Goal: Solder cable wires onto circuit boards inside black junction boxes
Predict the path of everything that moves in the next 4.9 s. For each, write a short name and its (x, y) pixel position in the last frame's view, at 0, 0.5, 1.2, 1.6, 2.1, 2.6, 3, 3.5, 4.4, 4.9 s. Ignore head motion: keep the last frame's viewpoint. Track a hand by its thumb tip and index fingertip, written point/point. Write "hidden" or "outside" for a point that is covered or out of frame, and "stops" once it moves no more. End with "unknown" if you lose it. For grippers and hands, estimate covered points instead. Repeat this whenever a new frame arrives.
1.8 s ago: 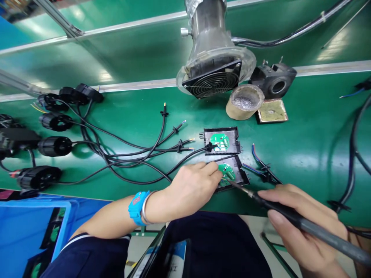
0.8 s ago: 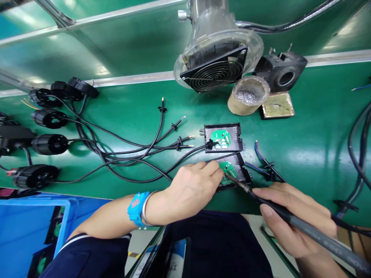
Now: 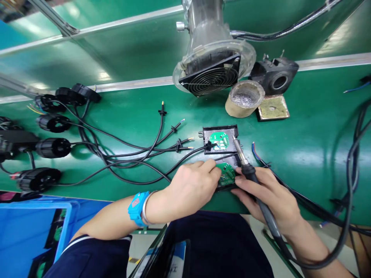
soldering iron: (257, 189) (261, 193) (271, 214) (270, 216) (295, 217) (257, 191) (258, 195) (264, 195) (279, 198) (277, 195)
right hand: (240, 190)/(237, 184) (245, 189)/(242, 177) (261, 205)/(248, 193) (259, 206)/(246, 197) (277, 206)/(264, 195) (238, 185)/(236, 173) (236, 184)/(237, 172) (243, 187)/(243, 173) (269, 195)/(256, 199) (269, 191)/(254, 199)

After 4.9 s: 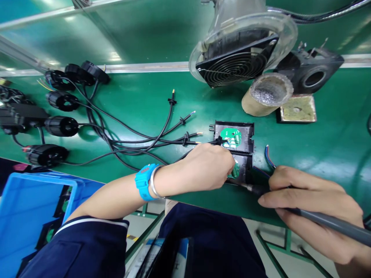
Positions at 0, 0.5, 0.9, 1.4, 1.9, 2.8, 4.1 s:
soldering iron: (293, 208) (294, 203) (293, 199) (319, 207) (342, 199) outside (309, 150)
black power cable with strain relief: hidden hidden hidden hidden hidden (319, 152) (257, 144)
left hand: (222, 168)/(221, 172) (222, 170)/(222, 173) (223, 169)/(222, 171) (222, 169)/(222, 170) (221, 170)/(221, 175) (323, 130)/(311, 129) (257, 127)/(254, 139)
right hand: (282, 202)/(265, 208) (283, 198)/(267, 203) (281, 194)/(268, 201) (311, 205)/(302, 214) unknown

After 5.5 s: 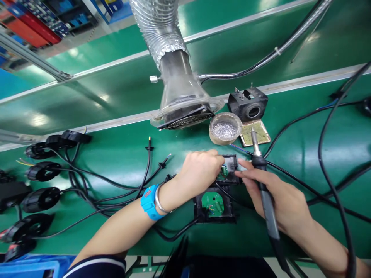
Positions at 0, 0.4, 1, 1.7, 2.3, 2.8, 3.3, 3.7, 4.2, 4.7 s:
soldering iron: (264, 185) (284, 201) (279, 196) (282, 194) (276, 207) (287, 201) (259, 187) (257, 189) stops
left hand: (218, 165)/(217, 168) (217, 165)/(220, 167) (218, 167)/(220, 168) (218, 167)/(219, 168) (217, 168)/(216, 170) (217, 166)/(215, 171) (218, 165)/(218, 169) (218, 170)/(219, 173) (220, 175)/(215, 170) (220, 175)/(227, 175)
right hand: (249, 184)/(244, 172) (264, 193)/(258, 179) (260, 189)/(253, 179) (262, 187)/(257, 176) (256, 196)/(250, 183) (270, 193)/(269, 174) (239, 179)/(238, 171) stops

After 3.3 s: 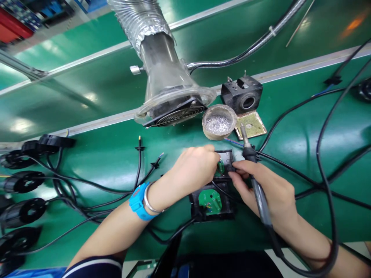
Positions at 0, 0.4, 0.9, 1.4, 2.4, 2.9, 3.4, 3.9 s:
soldering iron: (257, 182) (254, 184) (252, 183) (252, 183) (256, 182) (280, 206) (276, 206) (276, 213)
left hand: (213, 161)/(214, 165) (213, 166)/(215, 170) (216, 171)/(210, 166) (216, 171)/(223, 171) (211, 164)/(217, 166) (210, 161)/(218, 159) (210, 159)/(217, 156) (217, 160)/(220, 163)
right hand: (236, 174)/(234, 167) (236, 176)/(235, 168) (235, 176)/(234, 167) (237, 175)/(235, 166) (241, 174)/(238, 164) (260, 198)/(250, 183) (258, 197)/(247, 182) (256, 200)/(246, 187)

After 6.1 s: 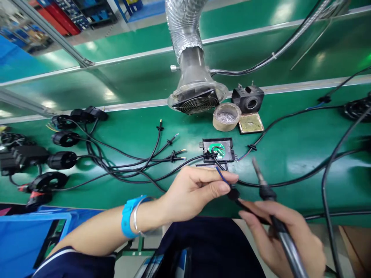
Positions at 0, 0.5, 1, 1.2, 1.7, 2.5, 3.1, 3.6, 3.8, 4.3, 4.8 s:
soldering iron: (277, 220) (273, 203) (245, 177) (247, 175) (264, 177) (263, 209) (261, 208) (276, 217) (273, 203) (249, 197) (251, 196)
black junction box with green circuit board: (212, 171) (212, 171) (212, 171) (212, 171) (212, 171) (212, 171) (212, 171) (212, 171) (212, 171) (217, 180) (217, 179)
black power cable with strain relief: (220, 164) (220, 164) (220, 164) (220, 164) (226, 158) (222, 161) stops
black power cable with strain relief: (234, 194) (231, 197) (222, 189) (218, 191) (218, 197) (220, 199) (221, 198) (221, 199) (221, 198) (220, 197) (220, 195)
left hand: (230, 185)/(236, 185) (232, 206)/(231, 217) (214, 186)/(219, 185) (214, 173)/(217, 175) (214, 177)/(215, 179) (213, 176)/(212, 179) (214, 175)/(211, 180) (214, 176)/(210, 181) (214, 177)/(209, 182) (212, 176)/(221, 172) (211, 177)/(215, 179)
right hand: (251, 210)/(260, 204) (238, 200)/(254, 184) (230, 177)/(232, 166) (234, 171)/(233, 160) (243, 169)/(241, 160) (252, 206)/(241, 188) (251, 207)/(241, 190) (264, 212)/(254, 197) (257, 200)/(256, 184) (234, 190)/(231, 182) (236, 190)/(234, 180)

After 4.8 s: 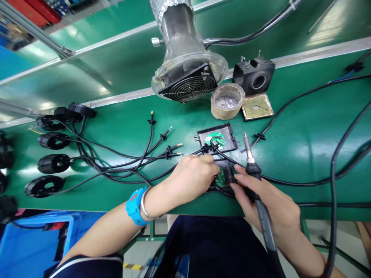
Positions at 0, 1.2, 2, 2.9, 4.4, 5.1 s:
soldering iron: (259, 197) (277, 222) (295, 241) (341, 180) (275, 102) (275, 102)
black junction box with green circuit board: (218, 175) (218, 175) (218, 175) (218, 175) (210, 185) (211, 185)
black power cable with strain relief: (222, 192) (225, 194) (226, 195) (227, 196) (231, 187) (230, 187)
left hand: (212, 173)/(216, 175) (213, 176)/(212, 181) (214, 174)/(212, 181) (213, 175)/(211, 183) (201, 202)/(215, 176) (203, 205)/(218, 184)
right hand: (241, 188)/(238, 179) (261, 211)/(248, 195) (272, 222)/(256, 208) (288, 158)/(287, 137) (239, 189)/(239, 194) (234, 183)/(235, 190)

